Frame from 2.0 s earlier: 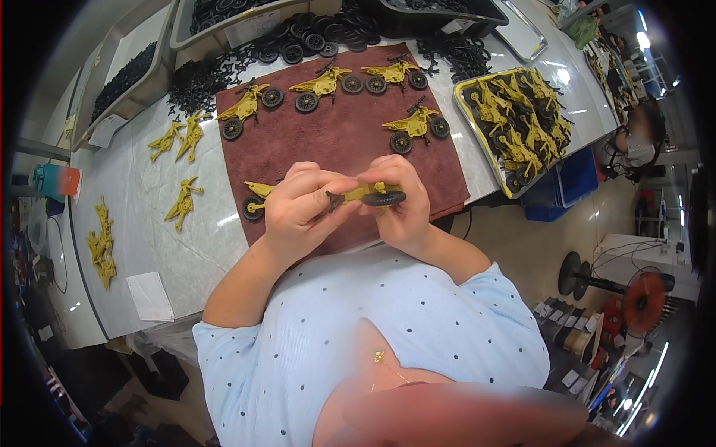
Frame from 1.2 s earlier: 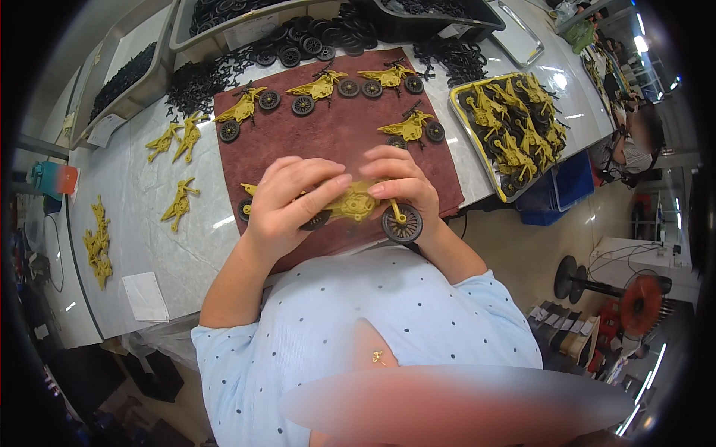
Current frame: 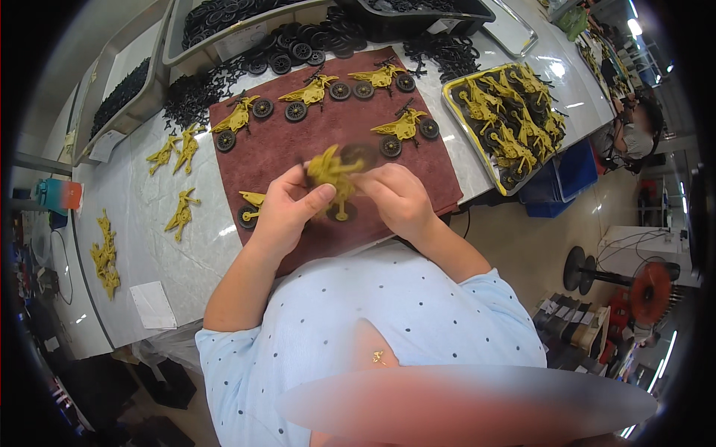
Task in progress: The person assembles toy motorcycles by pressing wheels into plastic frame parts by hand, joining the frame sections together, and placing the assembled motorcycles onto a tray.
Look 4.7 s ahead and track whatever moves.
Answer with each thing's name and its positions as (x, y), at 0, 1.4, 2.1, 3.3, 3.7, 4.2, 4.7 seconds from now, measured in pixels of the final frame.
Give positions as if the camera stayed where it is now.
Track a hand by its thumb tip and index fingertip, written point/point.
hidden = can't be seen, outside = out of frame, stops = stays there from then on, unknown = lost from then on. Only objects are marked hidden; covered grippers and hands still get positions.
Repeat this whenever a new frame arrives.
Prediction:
yellow toy motorcycle with black wheels: (330, 173) (325, 201) (300, 210) (330, 189) stops
yellow plastic motorcycle frame half: (182, 213) (182, 213) (182, 213) (406, 129) (406, 122) (402, 126) (405, 130)
left hand: (330, 190)/(334, 167) (345, 213)/(340, 188) (340, 181)/(334, 158) (385, 154)/(388, 132) (390, 140)/(387, 125) (390, 146)/(385, 130) (384, 145)/(387, 130)
right hand: (366, 192)/(354, 176) (366, 197)/(356, 186) (364, 206)/(357, 206) (406, 119)/(403, 104) (405, 116)/(410, 106) (398, 119)/(405, 108) (414, 155)/(406, 126)

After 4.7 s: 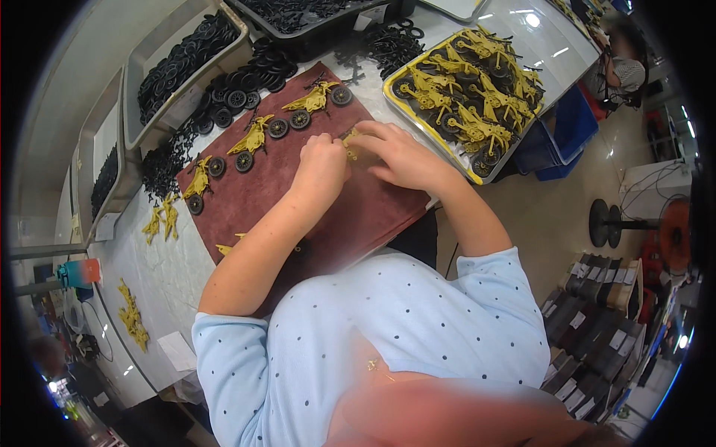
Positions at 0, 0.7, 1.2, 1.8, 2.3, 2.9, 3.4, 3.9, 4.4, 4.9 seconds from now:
yellow toy motorcycle with black wheels: (351, 150) (345, 179) (315, 181) (295, 212) (292, 225) (293, 231) (300, 226) (306, 222) (301, 233) (297, 219)
yellow plastic motorcycle frame half: (350, 148) (344, 180) (311, 184) (293, 216) (288, 227) (288, 234) (295, 229) (297, 228) (292, 239) (287, 225)
left hand: (341, 165)/(340, 149) (335, 190)/(336, 171) (302, 206)/(302, 180) (293, 229)/(282, 209) (280, 222)/(281, 209) (310, 253)/(292, 223) (301, 247)/(292, 229) (306, 241)/(304, 226) (300, 244)/(293, 227) (294, 236)/(286, 225)
right hand: (371, 168)/(353, 142) (362, 175)/(350, 166) (338, 205)/(333, 154) (314, 214)/(305, 184) (307, 203)/(301, 200) (312, 202)/(302, 220) (316, 199)/(305, 214) (318, 201)/(313, 210) (308, 247)/(301, 215) (307, 236)/(299, 213)

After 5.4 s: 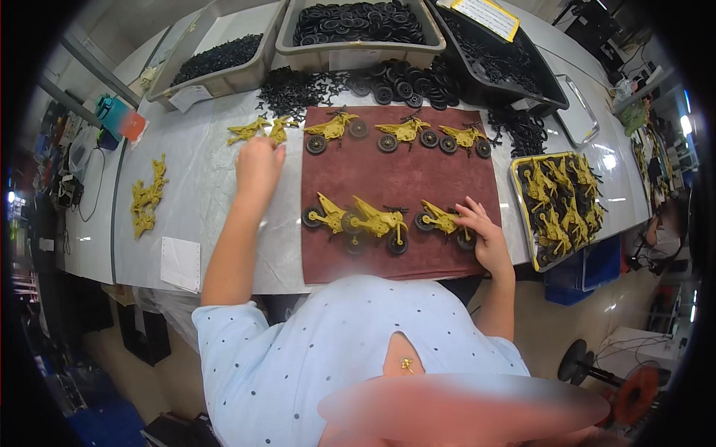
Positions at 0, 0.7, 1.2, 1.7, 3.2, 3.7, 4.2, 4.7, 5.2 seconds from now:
yellow toy motorcycle with black wheels: (332, 129) (332, 129) (332, 129) (332, 129) (347, 135) (352, 146) (363, 134) (373, 146) (387, 196)
yellow plastic motorcycle frame half: (276, 131) (332, 123) (335, 126) (334, 122) (345, 131) (350, 142) (361, 132) (373, 146) (387, 192)
left hand: (288, 150)/(281, 140) (319, 143)/(319, 121) (326, 142)/(324, 125) (328, 138)/(326, 122) (341, 147)/(344, 127) (345, 155)/(351, 136) (345, 166)/(344, 135) (347, 176)/(355, 150) (366, 208)/(374, 183)
right hand: (474, 230)/(456, 222) (357, 125)/(361, 116) (348, 130)/(353, 114) (343, 122)/(350, 110) (362, 141)/(353, 129) (374, 151)/(365, 138) (357, 169)/(370, 150) (384, 176)/(392, 174) (390, 220)/(399, 164)

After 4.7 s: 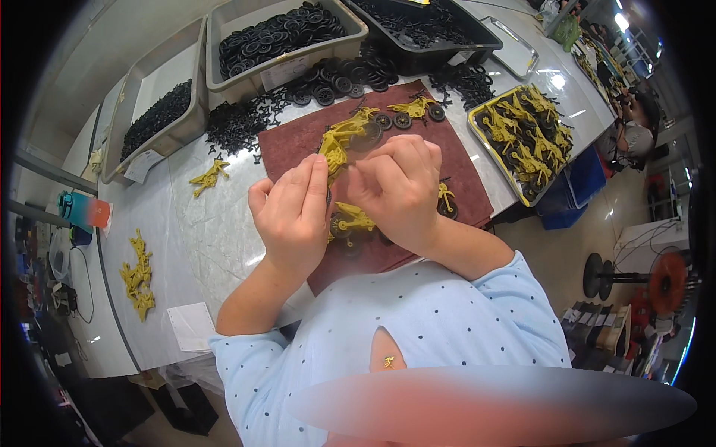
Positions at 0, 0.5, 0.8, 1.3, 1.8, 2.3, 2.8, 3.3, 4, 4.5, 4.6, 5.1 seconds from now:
yellow toy motorcycle with black wheels: (336, 149) (366, 191) (367, 192) (373, 202) (362, 193) (366, 183) (358, 182) (363, 171) (378, 186) (377, 200) stops
yellow plastic motorcycle frame half: (336, 149) (365, 187) (366, 188) (373, 202) (362, 193) (366, 185) (358, 184) (363, 171) (377, 184) (377, 199) stops
left hand: (320, 186)/(319, 158) (350, 209)/(348, 183) (355, 204)/(352, 174) (351, 217)/(355, 196) (333, 178)/(347, 169) (351, 195)/(347, 175) (339, 188)/(338, 173) (348, 192)/(349, 170) (359, 207)/(356, 169) (358, 217)/(362, 192) (357, 215)/(364, 190) (354, 218)/(358, 197)
right hand: (355, 173)/(363, 168) (377, 212)/(365, 156) (371, 210)/(370, 169) (370, 217)/(371, 188) (382, 213)/(379, 212) (378, 198)/(385, 154) (373, 191)/(372, 166) (375, 181)/(385, 160) (380, 200)/(386, 172) (375, 219)/(376, 183) (375, 220)/(377, 182) (372, 214)/(375, 190)

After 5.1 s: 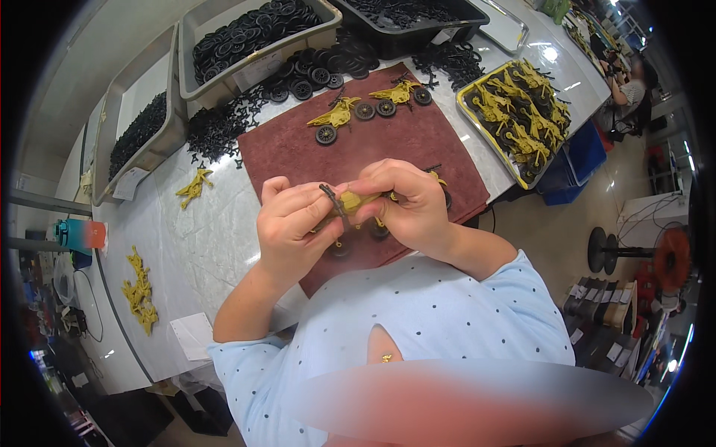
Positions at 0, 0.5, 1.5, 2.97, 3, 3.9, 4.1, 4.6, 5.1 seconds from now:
yellow toy motorcycle with black wheels: (354, 202) (339, 192) (346, 190) (352, 202) (352, 203) (360, 210) (359, 210) (366, 209) (356, 210)
yellow plastic motorcycle frame half: (354, 201) (339, 194) (346, 190) (352, 201) (352, 203) (360, 210) (359, 210) (366, 209) (356, 210)
left hand: (337, 220)/(337, 200) (330, 209)/(319, 171) (323, 195)/(322, 185) (340, 219)/(339, 191) (342, 222)/(338, 189) (350, 231)/(344, 206) (348, 231)/(342, 211) (347, 241)/(340, 207) (341, 233)/(332, 205)
right hand: (354, 217)/(354, 191) (376, 185)/(370, 163) (373, 189)/(355, 154) (361, 207)/(356, 179) (364, 205)/(358, 178) (374, 220)/(362, 188) (373, 223)/(360, 192) (387, 222)/(378, 189) (381, 214)/(368, 182)

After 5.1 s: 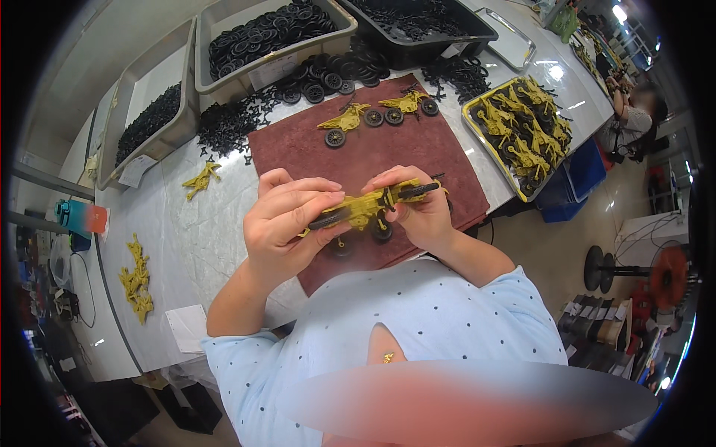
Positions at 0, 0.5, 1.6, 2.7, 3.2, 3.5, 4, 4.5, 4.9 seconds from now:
yellow toy motorcycle with black wheels: (362, 208) (372, 206) (361, 215) (343, 183) (360, 184) (353, 187) stops
yellow plastic motorcycle frame half: (362, 208) (373, 206) (361, 215) (343, 184) hidden hidden hidden hidden hidden
yellow plastic motorcycle frame half: (201, 180) (201, 180) (201, 180) (201, 180) (208, 175) (211, 179) (353, 117) stops
left hand: (347, 229)/(340, 200) (344, 225)/(348, 200) (360, 235)/(358, 198) (328, 197)/(330, 177) (211, 189)/(202, 163) (220, 194)/(207, 167) (344, 140)/(347, 115) stops
right hand: (386, 213)/(375, 183) (383, 221)/(379, 187) (366, 236)/(368, 193) (380, 185)/(358, 173) (412, 181)/(386, 176) (405, 134)/(393, 124) (357, 113)/(361, 109) stops

